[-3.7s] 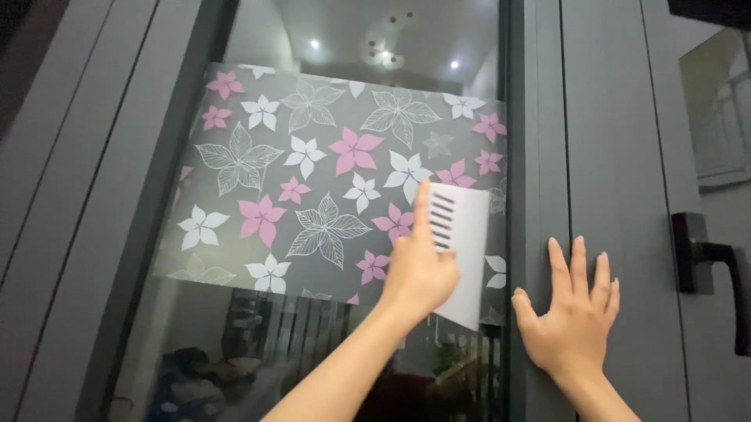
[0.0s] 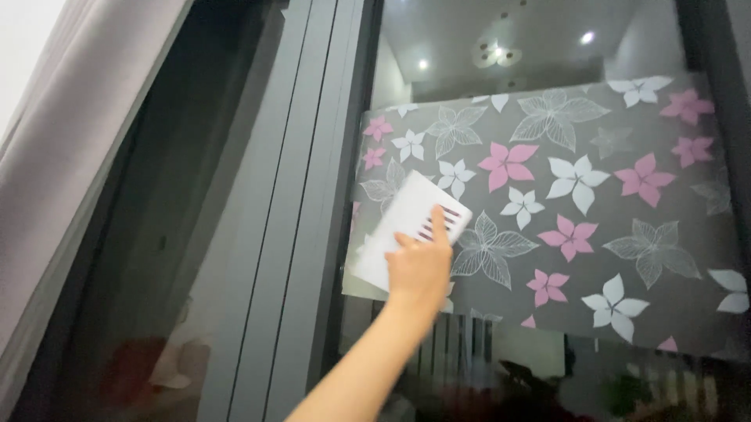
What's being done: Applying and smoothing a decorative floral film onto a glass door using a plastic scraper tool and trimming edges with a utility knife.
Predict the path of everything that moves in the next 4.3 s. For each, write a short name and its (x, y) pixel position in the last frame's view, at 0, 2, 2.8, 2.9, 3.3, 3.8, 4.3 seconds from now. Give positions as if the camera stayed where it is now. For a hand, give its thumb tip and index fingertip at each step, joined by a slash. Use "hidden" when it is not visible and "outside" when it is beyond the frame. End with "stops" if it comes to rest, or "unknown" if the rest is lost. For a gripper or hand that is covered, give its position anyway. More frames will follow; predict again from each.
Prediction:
white plastic scraper: (408, 232) (342, 237) (336, 233) (337, 231) (377, 240) (645, 279) (533, 229)
left hand: (429, 252)/(434, 215) (332, 255)/(335, 199) (324, 242)/(336, 230) (329, 243)/(341, 212) (376, 248)/(371, 225) (622, 285)/(625, 261) (512, 231)/(518, 209)

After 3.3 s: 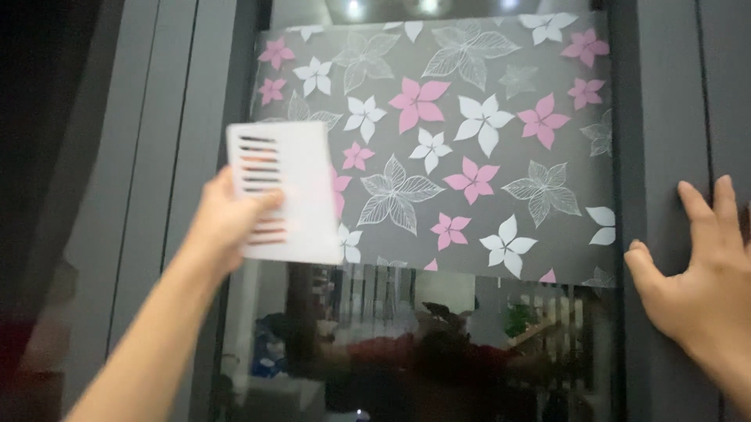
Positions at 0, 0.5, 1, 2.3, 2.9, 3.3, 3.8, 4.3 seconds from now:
white plastic scraper: (285, 191) (544, 221) (449, 175) (487, 257) (491, 241) (492, 226) (497, 184) (500, 123)
left hand: (283, 200)/(278, 174) (525, 228)/(529, 205) (429, 177)/(436, 155) (488, 275)/(497, 243) (495, 266)/(505, 228) (495, 251)/(506, 213) (499, 205)/(507, 173) (497, 148)/(507, 123)
right hand: (641, 249)/(685, 186) (637, 248)/(685, 189) (640, 251)/(686, 191) (537, 281)/(513, 243) (537, 260)/(519, 227) (528, 242)/(519, 211) (534, 199)/(521, 169) (535, 145)/(522, 114)

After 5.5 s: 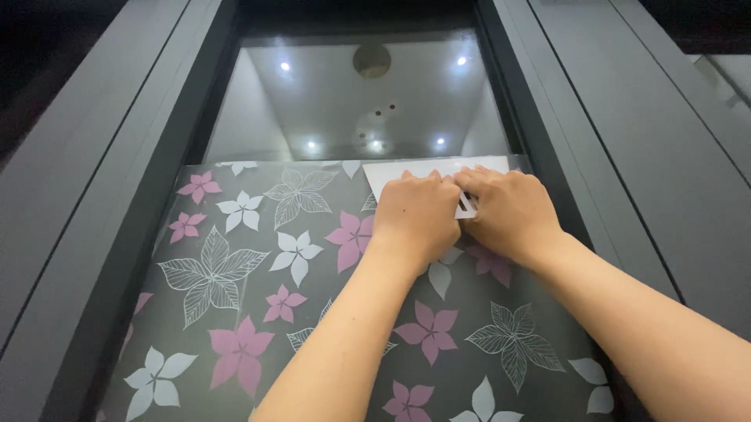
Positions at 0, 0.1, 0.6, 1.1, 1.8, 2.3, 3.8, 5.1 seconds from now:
white plastic scraper: (437, 186) (436, 188) (438, 225) (437, 333) outside outside (475, 251) (462, 189)
left hand: (443, 206)/(444, 199) (442, 207)/(443, 198) (439, 247)/(444, 219) (435, 372)/(446, 315) outside outside (469, 279)/(483, 251) (469, 220)/(471, 191)
right hand: (456, 212)/(456, 186) (452, 213)/(455, 185) (469, 253)/(455, 216) (482, 368)/(459, 316) outside outside/(533, 421) (519, 275)/(494, 242) (505, 211)/(475, 184)

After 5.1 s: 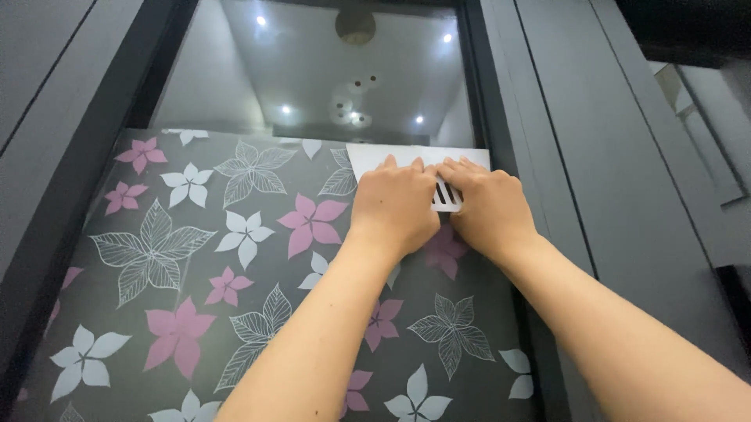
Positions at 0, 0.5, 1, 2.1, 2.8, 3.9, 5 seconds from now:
white plastic scraper: (419, 177) (427, 263) outside outside outside (437, 300) (433, 187)
left hand: (422, 209)/(428, 180) (427, 298)/(435, 254) outside outside outside (438, 354)/(448, 289) (437, 226)/(438, 186)
right hand: (459, 202)/(433, 173) (472, 293)/(445, 253) outside outside outside (486, 327)/(463, 286) (468, 201)/(449, 180)

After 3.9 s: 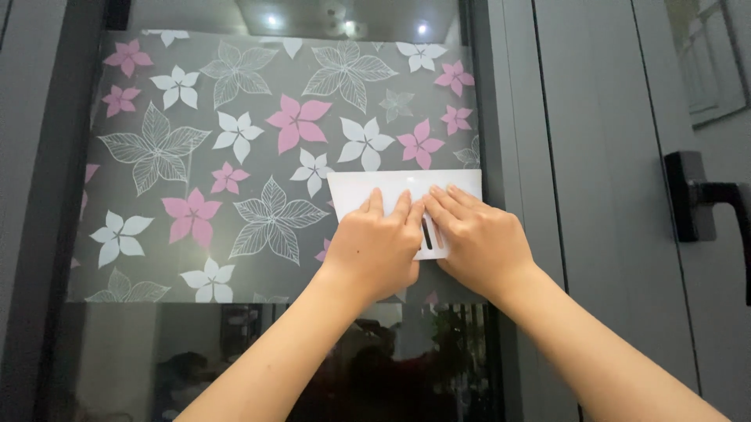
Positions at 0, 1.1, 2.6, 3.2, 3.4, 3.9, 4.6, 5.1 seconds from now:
white plastic scraper: (407, 212) (408, 114) (401, 145) (350, 254) (320, 291) (290, 341) (303, 251) (306, 189)
left hand: (405, 252)/(415, 203) (410, 150)/(413, 113) (401, 178)/(408, 139) (339, 295)/(357, 242) (304, 336)/(326, 281) (274, 389)/(299, 328) (282, 295)/(309, 239) (285, 227)/(311, 177)
right hand: (446, 232)/(430, 200) (439, 127)/(423, 107) (432, 165)/(417, 138) (383, 273)/(369, 241) (353, 308)/(340, 278) (330, 354)/(315, 325) (341, 261)/(329, 239) (344, 210)/(331, 180)

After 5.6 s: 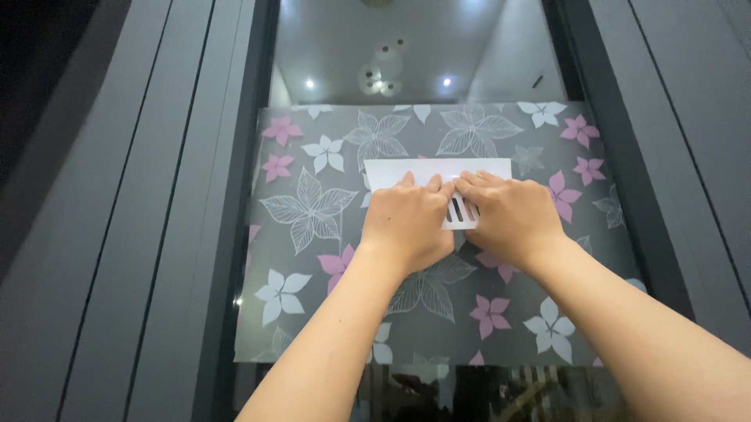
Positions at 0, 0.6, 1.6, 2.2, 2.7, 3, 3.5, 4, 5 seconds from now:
white plastic scraper: (438, 192) (436, 147) (422, 213) (375, 368) (358, 398) (369, 346) (370, 287) (372, 245) (365, 146)
left hand: (444, 229)/(445, 189) (435, 179)/(440, 145) (416, 249)/(432, 203) (358, 418)/(382, 356) outside/(368, 384) (352, 400)/(375, 333) (353, 335)/(378, 277) (361, 285)/(380, 236) (344, 180)/(365, 144)
right hand: (469, 211)/(455, 186) (459, 168)/(453, 145) (453, 233)/(440, 206) (417, 390)/(397, 349) (400, 415)/(383, 375) (413, 365)/(393, 328) (409, 317)/(393, 276) (405, 266)/(392, 235) (378, 167)/(385, 151)

